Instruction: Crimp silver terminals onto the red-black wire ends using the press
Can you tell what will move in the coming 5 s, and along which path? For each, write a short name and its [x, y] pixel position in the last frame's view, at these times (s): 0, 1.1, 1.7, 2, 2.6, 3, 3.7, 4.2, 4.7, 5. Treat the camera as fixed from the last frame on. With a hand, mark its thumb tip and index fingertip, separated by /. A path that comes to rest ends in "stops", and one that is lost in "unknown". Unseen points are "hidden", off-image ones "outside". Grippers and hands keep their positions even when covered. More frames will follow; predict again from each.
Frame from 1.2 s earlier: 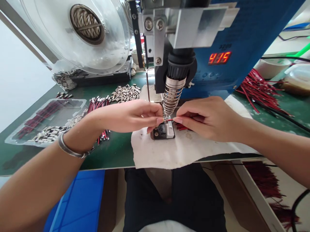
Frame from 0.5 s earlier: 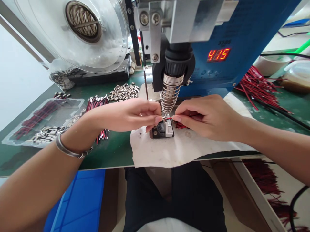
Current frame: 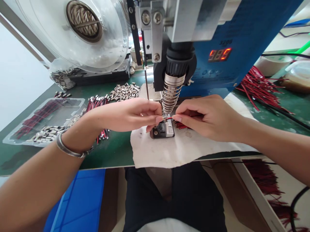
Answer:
red-black wire: [170, 118] [171, 118] [171, 118] [172, 118] [172, 117] [172, 117] [171, 118] [179, 118] stops

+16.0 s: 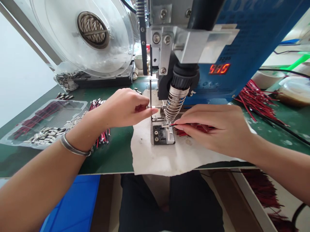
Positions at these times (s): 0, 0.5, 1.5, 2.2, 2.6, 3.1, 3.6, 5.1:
red-black wire: [188, 124] [187, 127] [187, 128] [188, 132] [188, 133] [188, 125] [189, 126] [188, 130]
small silver terminal: [165, 126] [165, 128] [165, 129] [165, 135] [165, 135] [166, 127] [167, 126] [167, 133]
right hand: [180, 122]/[176, 130] [180, 127]/[176, 135] [180, 127]/[177, 135] [178, 132]/[176, 139] [179, 132]/[177, 139] [180, 124]/[179, 131] [180, 123]/[182, 133] [181, 129]/[179, 137]

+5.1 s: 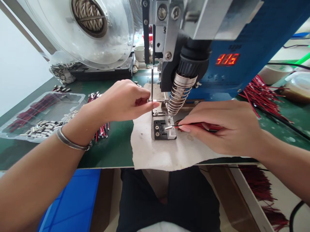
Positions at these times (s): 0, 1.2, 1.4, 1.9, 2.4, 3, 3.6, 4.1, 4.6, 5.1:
red-black wire: [191, 124] [190, 117] [191, 116] [190, 120] [188, 120] [189, 119] [189, 123] stops
small silver terminal: [169, 128] [168, 119] [170, 118] [167, 122] stops
right hand: [183, 124]/[180, 132] [184, 117]/[181, 125] [185, 117]/[183, 123] [180, 120]/[177, 125] [181, 120]/[178, 125] [180, 121]/[181, 129] stops

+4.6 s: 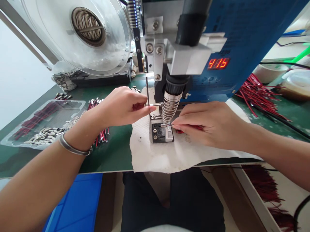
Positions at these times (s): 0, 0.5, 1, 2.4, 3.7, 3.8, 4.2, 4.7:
red-black wire: [186, 126] [186, 125] [185, 125] [188, 131] [76, 128] [72, 115] [89, 117] hidden
small silver terminal: [164, 125] [163, 125] [164, 125] [164, 132] [70, 93] [73, 90] hidden hidden
left hand: [153, 108]/[133, 112] [153, 108]/[135, 113] [153, 108]/[134, 112] [153, 108]/[135, 113] [83, 135]/[81, 158] [77, 119]/[66, 139] [96, 117]/[79, 127] [69, 132]/[65, 129]
right hand: [178, 123]/[175, 134] [178, 123]/[176, 133] [178, 123]/[176, 132] [177, 128]/[177, 131] [160, 179]/[160, 168] [182, 168]/[179, 163] [214, 143]/[211, 144] [202, 128]/[199, 129]

